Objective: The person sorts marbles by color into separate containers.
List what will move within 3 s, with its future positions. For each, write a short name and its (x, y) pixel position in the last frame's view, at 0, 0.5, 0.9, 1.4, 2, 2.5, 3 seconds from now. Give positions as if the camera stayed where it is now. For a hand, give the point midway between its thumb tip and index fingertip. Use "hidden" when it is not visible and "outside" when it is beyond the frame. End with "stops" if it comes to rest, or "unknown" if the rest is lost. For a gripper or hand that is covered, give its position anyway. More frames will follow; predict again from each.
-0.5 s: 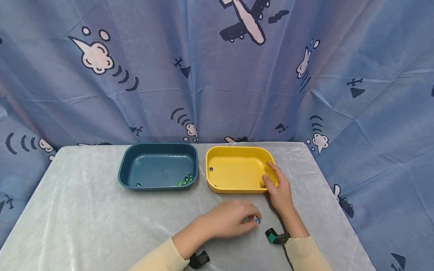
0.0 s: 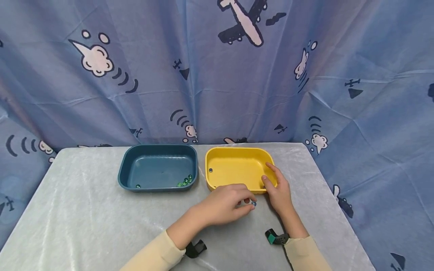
blue glass marble: (254, 203) (246, 186) (240, 177) (237, 169) (234, 164) (228, 184) (228, 184)
left hand: (262, 205) (254, 187) (248, 179) (246, 171) (243, 167) (239, 166) (232, 169)

